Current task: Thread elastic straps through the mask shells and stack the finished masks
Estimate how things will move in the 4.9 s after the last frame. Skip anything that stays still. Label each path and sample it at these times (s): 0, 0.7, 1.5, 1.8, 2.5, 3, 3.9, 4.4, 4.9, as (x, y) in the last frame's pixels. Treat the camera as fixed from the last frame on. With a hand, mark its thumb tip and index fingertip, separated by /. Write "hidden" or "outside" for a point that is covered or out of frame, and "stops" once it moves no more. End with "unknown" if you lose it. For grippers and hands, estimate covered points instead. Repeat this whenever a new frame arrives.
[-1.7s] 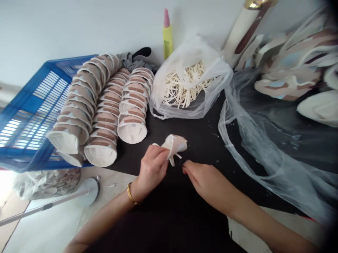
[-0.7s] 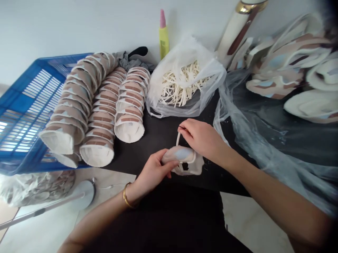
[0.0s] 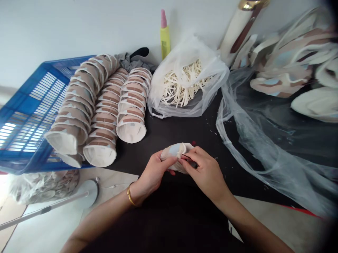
cream elastic strap: (182, 150) (180, 154) (179, 157) (179, 155) (179, 150) (178, 161) hidden hidden (181, 146)
threading awl with reddish-brown handle: (189, 160) (187, 160) hidden hidden (190, 152) (185, 148) (188, 157) (187, 157) (194, 153)
left hand: (180, 157)/(181, 154) (179, 157)/(178, 152) (174, 155)/(175, 157) (175, 160)/(177, 167) (179, 152)/(178, 151) (178, 154)/(177, 154) (175, 154)/(177, 153) (177, 153)/(178, 158) (173, 150)/(175, 152)
right hand: (182, 158)/(180, 158) (185, 159)/(181, 162) (187, 160)/(182, 163) (179, 158)/(181, 168) (183, 151)/(182, 157) (185, 151)/(186, 155) (177, 155)/(184, 163) (180, 157)/(184, 165) (189, 152)/(185, 153)

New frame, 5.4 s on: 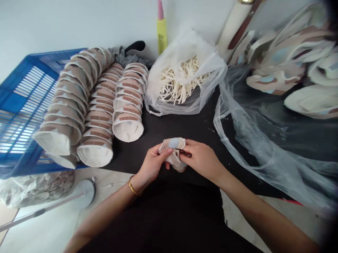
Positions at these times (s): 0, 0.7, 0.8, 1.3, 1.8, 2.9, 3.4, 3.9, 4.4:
beige and white fabric shell with blue patches: (174, 152) (171, 153) (172, 154) (171, 146) (166, 145) (164, 140) (165, 140) (168, 139) (164, 136)
cream elastic strap: (181, 144) (174, 149) (174, 151) (181, 144) (176, 150) (169, 152) (174, 150) (171, 149) (168, 149)
threading awl with reddish-brown handle: (184, 153) (191, 154) (191, 155) (193, 151) (190, 151) (173, 161) (177, 158) (174, 155) (170, 151)
left hand: (174, 148)/(174, 150) (167, 144)/(169, 149) (167, 143)/(167, 151) (170, 155)/(173, 150) (170, 154)/(171, 156) (167, 152)/(165, 152) (167, 154)/(167, 153) (160, 152)/(167, 153) (162, 149)/(164, 149)
right hand: (181, 153)/(177, 155) (181, 157)/(181, 160) (182, 158)/(183, 160) (182, 149)/(182, 149) (176, 150)/(177, 153) (178, 164)/(172, 165) (176, 159)/(176, 165) (168, 155)/(171, 159) (172, 155)/(170, 163)

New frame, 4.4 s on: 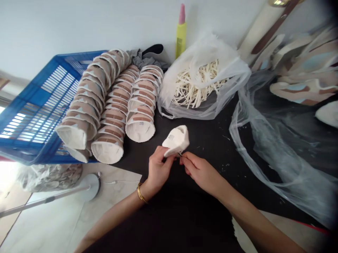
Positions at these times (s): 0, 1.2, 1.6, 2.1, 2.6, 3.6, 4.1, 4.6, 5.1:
beige and white fabric shell with blue patches: (177, 141) (180, 148) (180, 148) (181, 148) (193, 158) (184, 153) (182, 152) (180, 153) (179, 150)
threading awl with reddish-brown handle: (182, 157) (191, 158) (190, 161) (189, 156) (212, 158) (193, 156) (187, 150) (183, 150) (181, 153)
left hand: (174, 153)/(176, 154) (182, 159)/(180, 158) (180, 160)/(179, 158) (179, 157)/(177, 157) (180, 162)/(194, 160) (175, 153)/(180, 139) (179, 152)/(176, 142) (179, 151)/(174, 149) (178, 146)/(173, 150)
right hand: (184, 160)/(182, 169) (184, 160)/(179, 161) (185, 160)/(184, 166) (190, 160)/(185, 158) (202, 162)/(192, 148) (190, 155)/(186, 155) (188, 151)/(181, 143) (186, 151)/(178, 143) (185, 152)/(177, 145)

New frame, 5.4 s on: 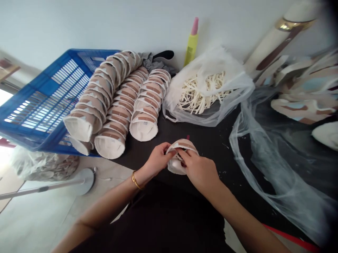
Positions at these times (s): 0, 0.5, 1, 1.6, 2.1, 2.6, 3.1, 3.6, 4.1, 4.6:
beige and white fabric shell with blue patches: (181, 153) (189, 156) (189, 154) (191, 148) (188, 150) (183, 153) (184, 152) (185, 152) (184, 149) (181, 147)
threading awl with reddish-brown handle: (180, 157) (191, 152) (206, 145) (198, 160) (196, 157) (191, 155) (191, 157) hidden hidden hidden
left hand: (178, 152)/(176, 152) (190, 161)/(184, 142) (190, 160)/(190, 154) (188, 158)/(185, 157) (190, 156)/(187, 154) (186, 153)/(181, 153) (187, 153)/(184, 154) (188, 151)/(185, 152) (186, 149)/(186, 148) (174, 141)/(178, 140)
right hand: (186, 162)/(177, 151) (203, 153)/(201, 142) (198, 143)/(198, 139) (191, 154)/(191, 156) (191, 154)/(190, 156) (193, 159)/(189, 155) (196, 161)/(193, 158) (197, 159)/(191, 148) (196, 159)/(187, 148) (201, 194)/(195, 188)

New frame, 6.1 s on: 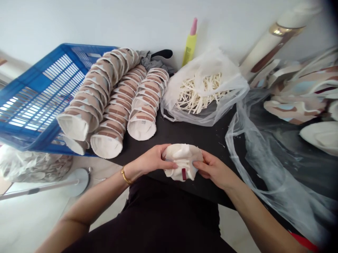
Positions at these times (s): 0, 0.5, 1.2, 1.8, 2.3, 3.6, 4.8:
beige and white fabric shell with blue patches: (183, 161) (182, 152) (181, 149) (180, 148) (177, 148) (174, 156) (159, 163)
cream elastic strap: (183, 164) (183, 154) (181, 152) (179, 151) (178, 151) hidden hidden
threading awl with reddish-brown handle: hidden (209, 151) (193, 151) (197, 150) (190, 158) (184, 160) hidden
left hand: (181, 169)/(181, 155) (184, 143)/(180, 146) (185, 146)/(182, 147) (178, 139)/(177, 137) (175, 139)/(174, 138) (169, 152)/(170, 155) (147, 170)/(160, 167)
right hand: (191, 162)/(186, 156) (195, 148)/(195, 146) (184, 149)/(185, 156) (191, 148)/(188, 149) (182, 156)/(184, 156) (175, 159)/(174, 160) (172, 166)/(169, 171)

